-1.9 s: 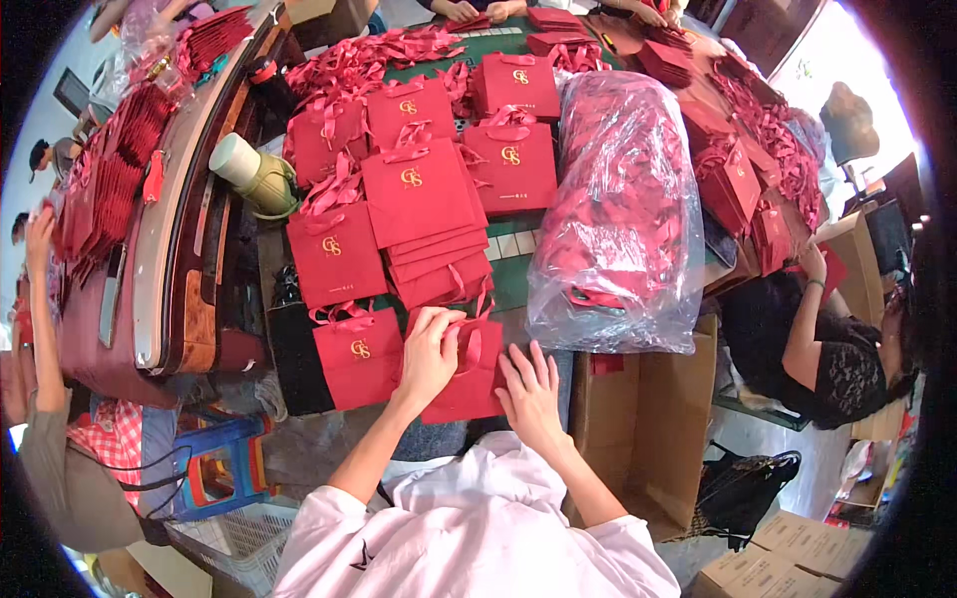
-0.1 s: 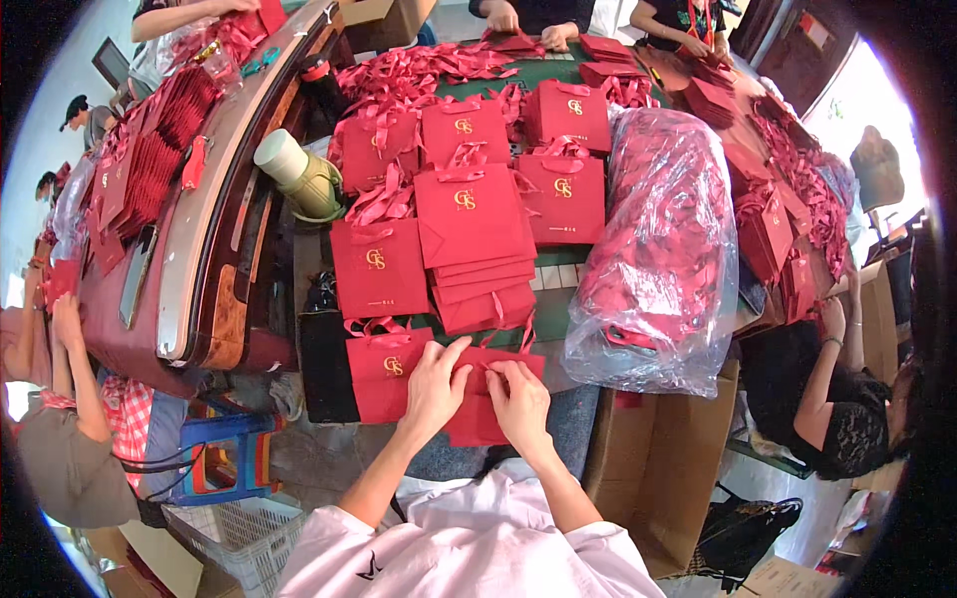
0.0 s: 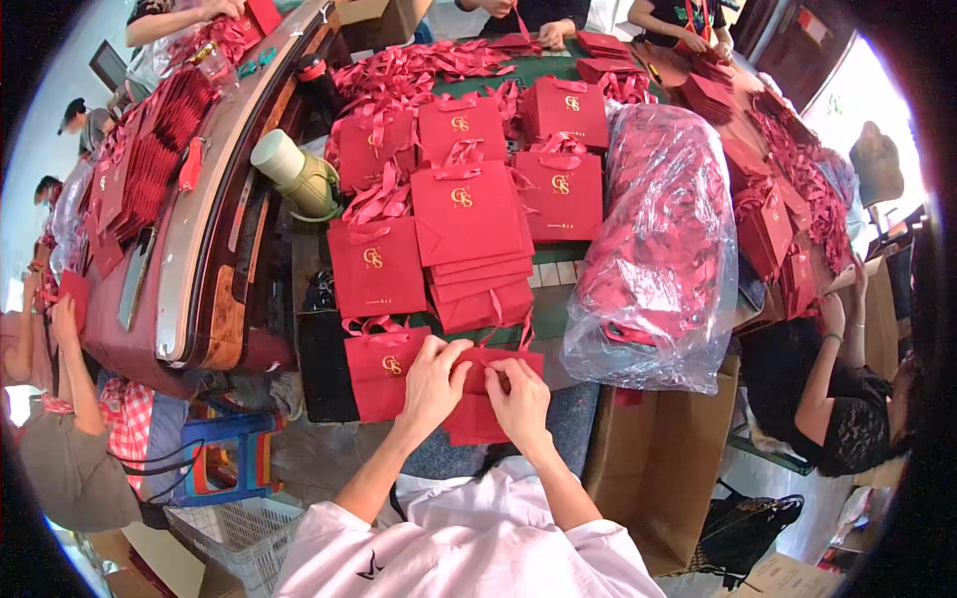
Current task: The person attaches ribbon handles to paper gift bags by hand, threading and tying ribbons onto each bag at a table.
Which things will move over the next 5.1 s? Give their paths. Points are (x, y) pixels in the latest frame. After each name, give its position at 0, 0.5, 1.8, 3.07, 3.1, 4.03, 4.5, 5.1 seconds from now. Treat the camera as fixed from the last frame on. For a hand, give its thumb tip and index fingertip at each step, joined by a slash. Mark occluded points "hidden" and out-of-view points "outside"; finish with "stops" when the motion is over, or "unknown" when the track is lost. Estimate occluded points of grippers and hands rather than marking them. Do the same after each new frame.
red paper gift bag with gold logo: (487, 378) (488, 380) (505, 385) (500, 400) stops
red satin ribbon: (484, 363) (480, 363) (484, 371) (508, 409) (508, 409) (517, 408) stops
left hand: (466, 366)/(466, 343) (467, 366)/(466, 357) (466, 367)/(469, 361) (491, 357)/(483, 344) (489, 356)/(483, 342) (504, 355)/(492, 347) stops
right hand: (491, 372)/(496, 369) (485, 374)/(493, 374) (477, 378)/(488, 380) (498, 339)/(500, 339) (502, 337)/(503, 337) (526, 332)/(538, 330) (547, 330)/(555, 328) (526, 349)/(533, 345)

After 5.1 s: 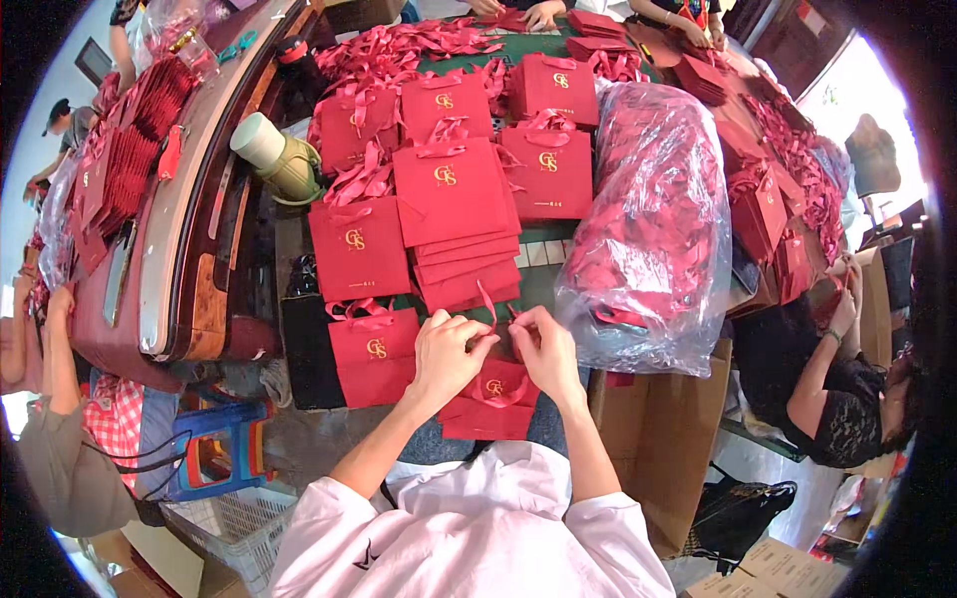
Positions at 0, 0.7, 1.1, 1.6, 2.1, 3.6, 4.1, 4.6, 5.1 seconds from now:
red paper gift bag with gold logo: (490, 389) (493, 384) (502, 375) (471, 375) (383, 335) (383, 345) stops
red paper gift bag with gold logo: (484, 428) (484, 428) (484, 428) (484, 428) (498, 412) (497, 345) (501, 345) (501, 345) (498, 354)
red satin ribbon: (510, 395) (508, 391) (512, 329) (483, 313) (374, 279) (379, 265) stops
red satin ribbon: hidden hidden hidden hidden hidden (601, 315) (555, 357) (548, 362) (519, 339)
left hand: (495, 340)/(485, 333) (500, 345)/(497, 333) (483, 369)/(488, 336) (438, 358)/(440, 329) (350, 335)/(333, 312) (506, 391)/(502, 352) (486, 326)/(504, 333) (505, 328)/(504, 321) (508, 333)/(500, 307)
right hand: (515, 330)/(522, 327) (509, 328)/(509, 326) (531, 297)/(529, 297) (557, 295)/(558, 290) (536, 398)/(548, 380) (581, 339)/(586, 333) (515, 400)/(514, 391) (591, 323)/(599, 327) (532, 335)/(535, 326)

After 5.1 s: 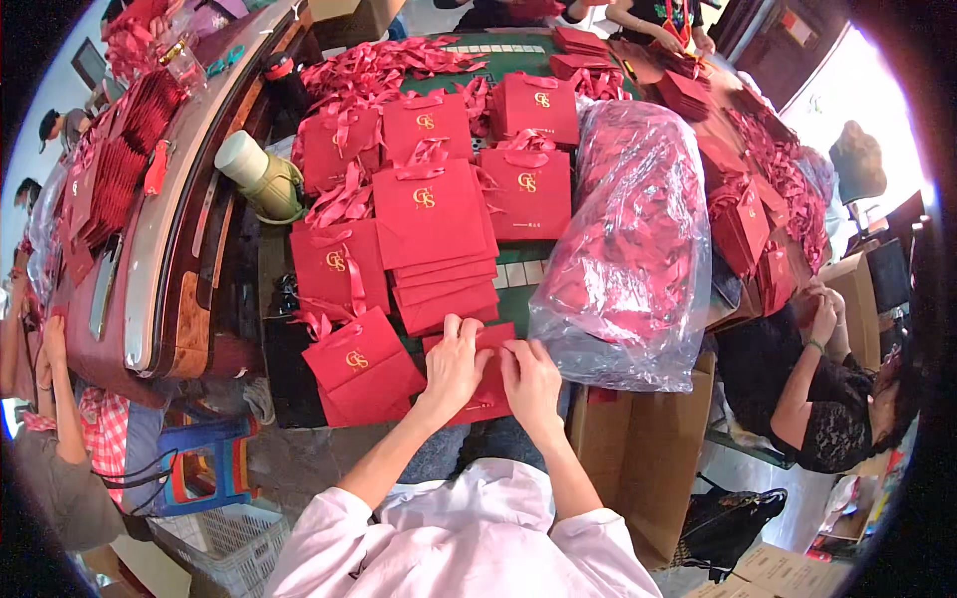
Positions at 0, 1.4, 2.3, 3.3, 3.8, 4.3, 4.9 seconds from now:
red paper gift bag with gold logo: (474, 374) (480, 385) (483, 393) (480, 391) stops
red satin ribbon: (495, 359) (482, 369) (499, 381) (500, 359) (499, 362) (497, 390) (494, 373)
left hand: (485, 352)/(476, 326) (488, 355)/(492, 348) (506, 383)/(501, 379) (500, 360)/(493, 355) (481, 363)/(487, 351) (448, 369)/(454, 337) (453, 364)/(458, 355)
right hand: (508, 354)/(511, 345) (499, 359)/(511, 362) (512, 368)/(521, 366) (532, 327)/(534, 335) (515, 359)/(518, 353) (501, 366)/(500, 360) (482, 370)/(487, 365)

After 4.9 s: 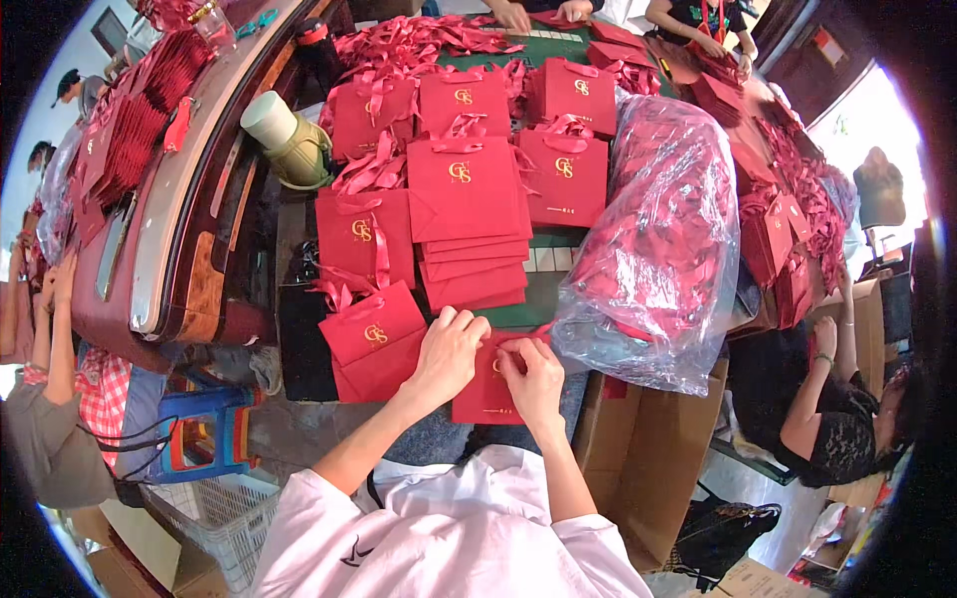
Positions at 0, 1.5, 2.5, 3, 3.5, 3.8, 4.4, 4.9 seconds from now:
red paper gift bag with gold logo: (495, 377) (514, 377) (512, 394) (507, 399) (510, 396) (514, 397) (530, 380) (515, 404)
red satin ribbon: (516, 359) (509, 361) (507, 405) (509, 408) (514, 404) (518, 402) (555, 366) (565, 340)
left hand: (474, 346)/(480, 337) (498, 356)/(491, 346) (507, 368)/(498, 361) (503, 348)/(490, 337) (513, 350)/(507, 346) (522, 359)/(518, 354) (517, 406)/(516, 347) (489, 426)/(487, 389)
right hand: (504, 355)/(509, 350) (509, 360)/(515, 348) (507, 333)/(503, 336) (563, 329)/(574, 336) (540, 346)/(544, 341) (536, 348)/(538, 341) (595, 342)/(592, 345) (601, 308)/(598, 307)

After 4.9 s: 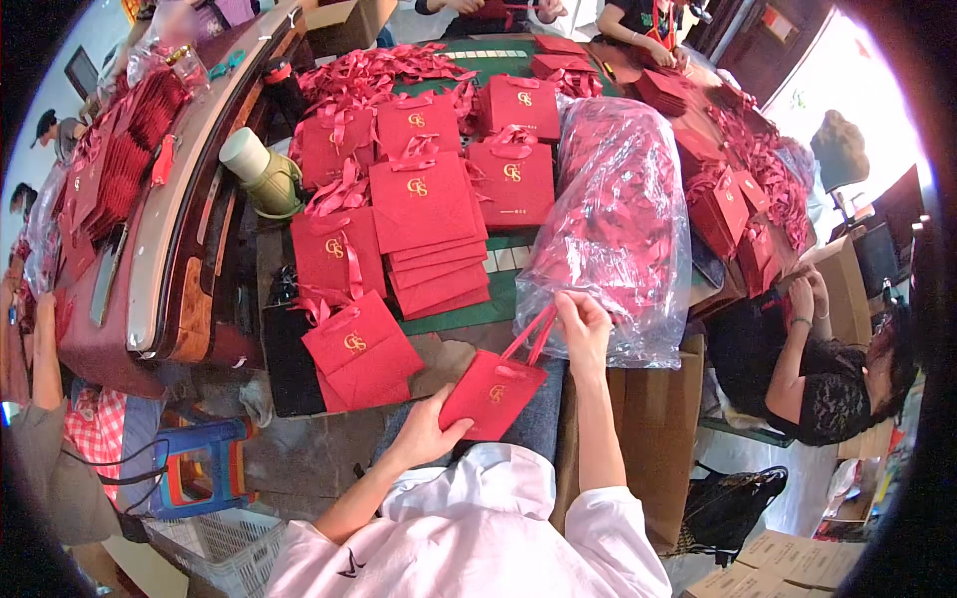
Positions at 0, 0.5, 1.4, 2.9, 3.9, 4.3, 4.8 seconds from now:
red paper gift bag with gold logo: (492, 396) (481, 368) (473, 355) (468, 354) (481, 367) stops
red satin ribbon: (532, 332) (492, 290) (466, 305) stops
red satin ribbon: hidden hidden (601, 308) (477, 365) (485, 384) stops
left hand: (471, 420)/(464, 386) (483, 425)/(474, 362) (485, 385)/(492, 358) (485, 362)/(486, 355) (475, 345)/(476, 325) (471, 352)/(481, 333) (464, 351)/(479, 338)
right hand: (560, 296)/(558, 296) (482, 350)/(498, 317) (590, 315)/(598, 307) (489, 371)/(493, 366) (499, 343)/(503, 338) (500, 345)/(505, 340) (495, 349)/(501, 346)

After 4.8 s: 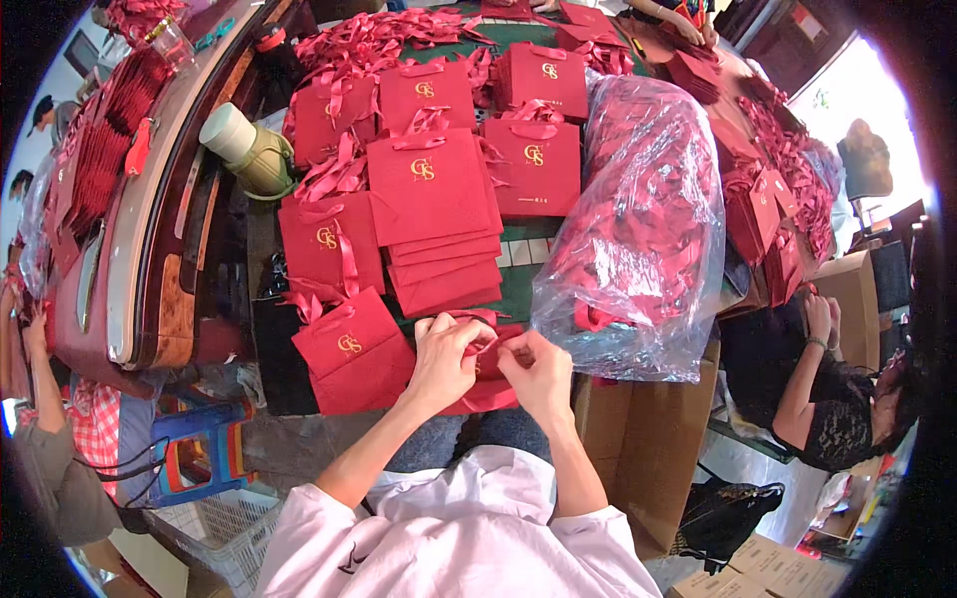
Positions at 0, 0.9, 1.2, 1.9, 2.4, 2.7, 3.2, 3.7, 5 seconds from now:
red paper gift bag with gold logo: (487, 371) (489, 373) (505, 380) (498, 381) (489, 398) (499, 389) (499, 397) (506, 375) (509, 365)
red satin ribbon: (476, 314) (484, 315) (501, 320) (500, 315) (493, 329) (492, 349) (497, 355) (509, 339) (509, 317)
red satin ribbon: (490, 389) (497, 393) (510, 397) (500, 373) (507, 385) (518, 382) (527, 424) (511, 391) (489, 373)
left hand: (470, 353)/(488, 340) (479, 359)/(498, 344) (492, 372)/(511, 362) (486, 357)/(503, 335) (497, 366)/(502, 337) (496, 403)/(488, 355) (473, 411)/(475, 398) (474, 379)/(481, 371) (470, 358)/(473, 352)
right hand: (505, 353)/(512, 350) (518, 345)/(523, 339) (523, 349)/(530, 345) (550, 322)/(551, 319) (498, 367)/(500, 358) (543, 357)/(546, 354) (555, 380)/(557, 378) (497, 384)/(501, 377) (477, 368)/(488, 367)

